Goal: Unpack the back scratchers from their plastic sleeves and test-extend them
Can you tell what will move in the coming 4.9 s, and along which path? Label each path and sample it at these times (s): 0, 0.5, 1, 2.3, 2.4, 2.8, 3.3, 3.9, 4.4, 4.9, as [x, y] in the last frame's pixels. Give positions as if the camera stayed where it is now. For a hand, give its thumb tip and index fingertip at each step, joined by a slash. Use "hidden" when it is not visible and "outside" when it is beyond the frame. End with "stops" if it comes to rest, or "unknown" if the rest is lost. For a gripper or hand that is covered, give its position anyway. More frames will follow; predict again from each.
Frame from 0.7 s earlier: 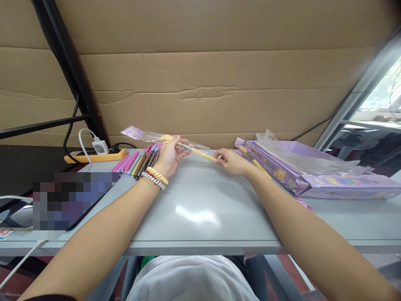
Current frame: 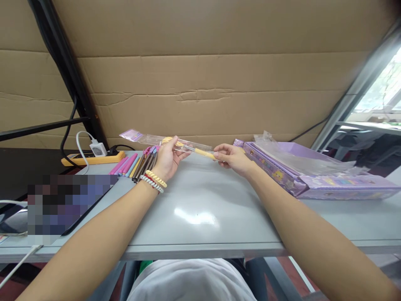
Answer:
yellow telescopic back scratcher: [189, 149] [193, 151] [195, 153] [195, 137] [207, 126] [200, 134] [217, 132] [225, 140] [196, 146] [203, 152]
clear plastic sleeve with purple header: [163, 141] [164, 140] [153, 138] [170, 148] [189, 159] [194, 180] [231, 173] [233, 188] stops
yellow handle grip: [206, 154] [206, 158] [210, 161] [209, 151] [215, 146] [208, 152] [226, 145] [238, 147] [207, 160] hidden
left hand: [178, 135]/[180, 141] [173, 133]/[180, 139] [159, 134]/[164, 134] [187, 141]/[187, 146] [191, 141]/[188, 147] [206, 163]/[199, 173] [209, 186]/[201, 180] [207, 190]/[202, 185] [207, 158]/[202, 155] [202, 157]/[201, 160]
right hand: [212, 155]/[215, 153] [210, 166]/[210, 163] [214, 169]/[213, 168] [209, 165]/[213, 162] [211, 164]/[216, 159] [199, 176]/[203, 165] [227, 161]/[227, 158] [235, 155]/[239, 157] [201, 168]/[220, 175] [198, 181]/[211, 183]

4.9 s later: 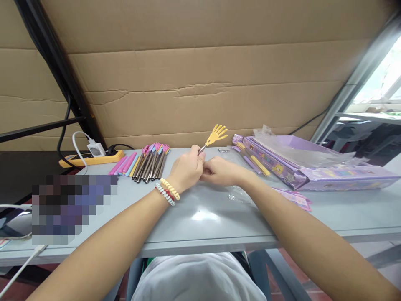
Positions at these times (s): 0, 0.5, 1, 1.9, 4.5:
yellow telescopic back scratcher: [202, 149] [203, 155] [201, 155] [207, 155] [236, 145]
left hand: [202, 154]/[201, 156] [200, 160]/[203, 160] [201, 158]/[199, 164] [205, 162]/[205, 164] [179, 162]/[168, 166]
right hand: [199, 178]/[212, 179] [205, 167]/[208, 165] [206, 160]/[210, 156] [209, 158]/[211, 149] [316, 121]/[312, 129]

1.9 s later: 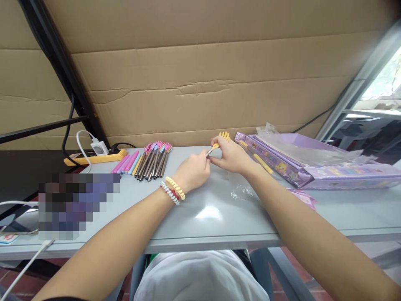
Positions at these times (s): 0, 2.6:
yellow telescopic back scratcher: [209, 153] [239, 143]
left hand: [207, 161]/[207, 162] [181, 160]/[170, 164]
right hand: [211, 156]/[213, 147] [322, 119]/[317, 127]

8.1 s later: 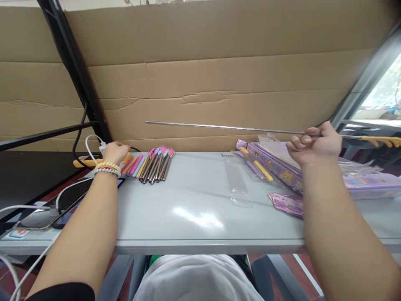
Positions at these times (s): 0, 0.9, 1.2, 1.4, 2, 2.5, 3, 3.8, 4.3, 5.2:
yellow telescopic back scratcher: [263, 130] [240, 138] [238, 135] [241, 134] [213, 140] [201, 140] [197, 140] [193, 143] [200, 145] [197, 156]
right hand: [324, 124]/[313, 133] [300, 116]/[283, 132] [292, 122]/[283, 126] [299, 122]/[292, 125] [322, 126]/[316, 129] [322, 123]/[316, 128] [303, 126]/[299, 131] [249, 137]/[251, 139] unknown

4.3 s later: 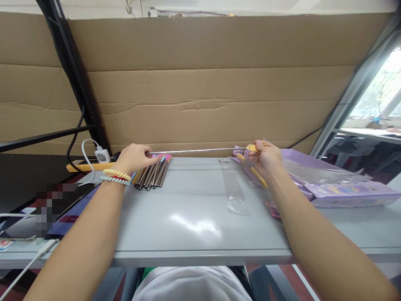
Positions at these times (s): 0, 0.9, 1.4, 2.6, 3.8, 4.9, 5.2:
yellow telescopic back scratcher: [197, 150] [188, 162] [190, 167] [232, 146] [220, 148] [193, 168] [201, 169]
left hand: [159, 157]/[149, 161] [183, 165]/[176, 169] [199, 170]/[190, 172] [151, 151]/[153, 150] [134, 152]/[133, 155] [189, 170]/[185, 172] [199, 175]/[196, 170]

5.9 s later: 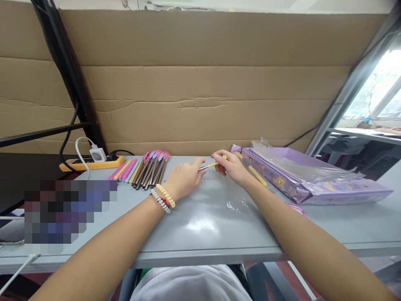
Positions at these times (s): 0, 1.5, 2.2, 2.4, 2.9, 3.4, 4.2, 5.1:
yellow telescopic back scratcher: [202, 168] [151, 163] [154, 157] [145, 166] stops
clear plastic sleeve with purple header: [234, 191] [234, 191] [234, 191] [233, 186] [217, 198] [216, 206] [207, 229] [214, 228]
left hand: [203, 170]/[202, 165] [150, 157]/[147, 159] [157, 156]/[154, 155] [173, 161]/[171, 160] [187, 175]/[185, 171] [189, 172]/[186, 168] [197, 183]/[199, 180] [198, 176]/[202, 168]
right hand: [214, 154]/[213, 159] [211, 165]/[216, 169] [220, 166]/[224, 166] [222, 170]/[227, 170] [210, 179]/[207, 176] [208, 198]/[203, 181] [202, 187]/[201, 184] [203, 177]/[199, 169]

